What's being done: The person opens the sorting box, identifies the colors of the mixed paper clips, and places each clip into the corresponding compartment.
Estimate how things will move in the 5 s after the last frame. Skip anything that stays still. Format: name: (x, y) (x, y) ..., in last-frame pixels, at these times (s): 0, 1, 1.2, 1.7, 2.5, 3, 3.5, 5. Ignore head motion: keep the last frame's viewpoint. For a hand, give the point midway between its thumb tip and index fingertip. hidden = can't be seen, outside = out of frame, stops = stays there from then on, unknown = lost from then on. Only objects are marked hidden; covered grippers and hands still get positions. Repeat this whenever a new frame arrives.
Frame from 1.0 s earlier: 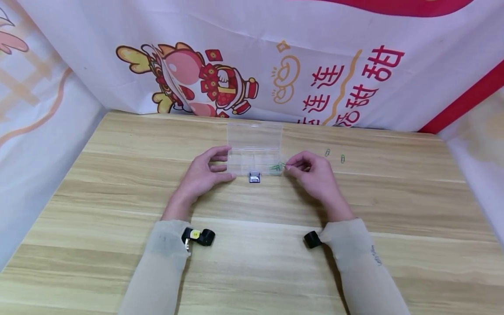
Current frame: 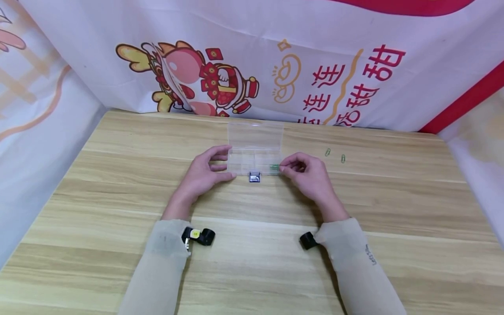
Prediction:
blue paper clip: (308, 163) (308, 163) (308, 163) (307, 164) (308, 163) (310, 161) (317, 154) (275, 156)
right hand: (278, 167) (321, 161) (313, 161) (308, 162) (309, 164) (312, 160) (317, 154) (277, 154)

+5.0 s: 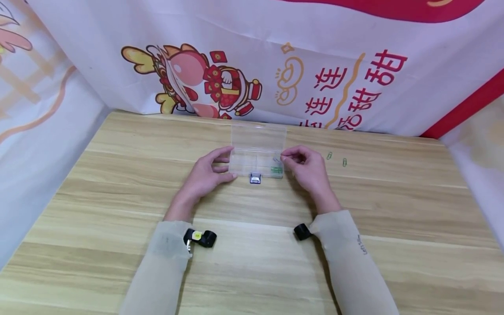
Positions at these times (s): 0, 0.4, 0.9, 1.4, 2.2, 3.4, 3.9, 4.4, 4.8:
blue paper clip: (306, 158) (306, 158) (306, 158) (306, 158) (305, 159) (308, 154) (307, 151) (282, 155) (278, 158)
right hand: (279, 156) (281, 156) (309, 159) (309, 160) (306, 160) (308, 155) (306, 152) (284, 156) (279, 157)

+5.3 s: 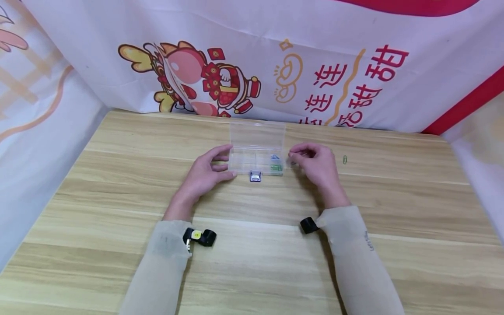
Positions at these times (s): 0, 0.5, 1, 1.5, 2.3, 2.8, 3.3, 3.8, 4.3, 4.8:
green paper clip: (309, 162) (309, 162) (310, 163) (308, 163) (308, 162) (316, 155) (309, 154) (290, 160) (279, 162) (279, 164)
right hand: (288, 153) (310, 155) (312, 164) (310, 164) (311, 163) (316, 155) (310, 154) (291, 160) (281, 162) (282, 163)

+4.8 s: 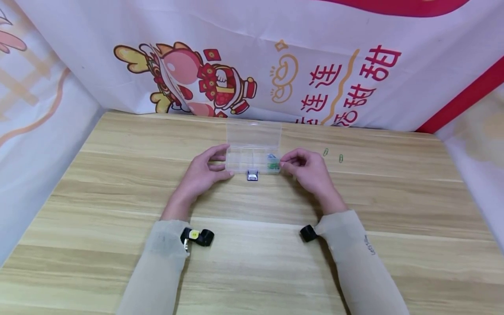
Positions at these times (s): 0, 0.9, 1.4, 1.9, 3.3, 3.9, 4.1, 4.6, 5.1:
green paper clip: (341, 158) (341, 158) (338, 157) (338, 158) (316, 156) (289, 160) (282, 160) (276, 163) (275, 164)
right hand: (278, 162) (339, 159) (338, 160) (339, 160) (316, 157) (290, 163) (284, 162) (277, 163) (277, 163)

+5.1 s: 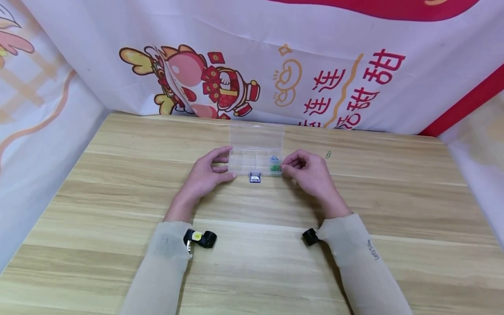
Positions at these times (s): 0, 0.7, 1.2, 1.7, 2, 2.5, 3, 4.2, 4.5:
green paper clip: (328, 155) (328, 155) (327, 154) (325, 154) (326, 153) (330, 151) (322, 153) (288, 162) (280, 165)
right hand: (280, 166) (313, 159) (324, 156) (326, 157) (328, 155) (330, 153) (322, 153) (290, 163) (282, 166)

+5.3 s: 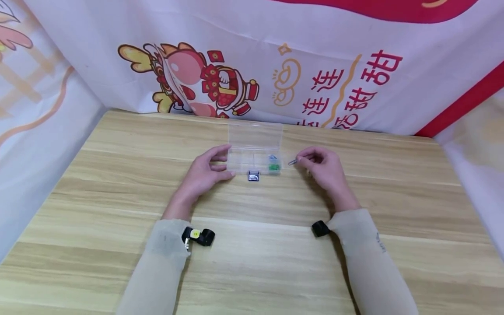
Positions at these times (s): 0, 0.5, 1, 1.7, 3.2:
blue paper clip: (292, 162) (291, 161) (291, 161) (298, 156) (275, 152)
right hand: (294, 157) (292, 159) (291, 161) (295, 154) (276, 151)

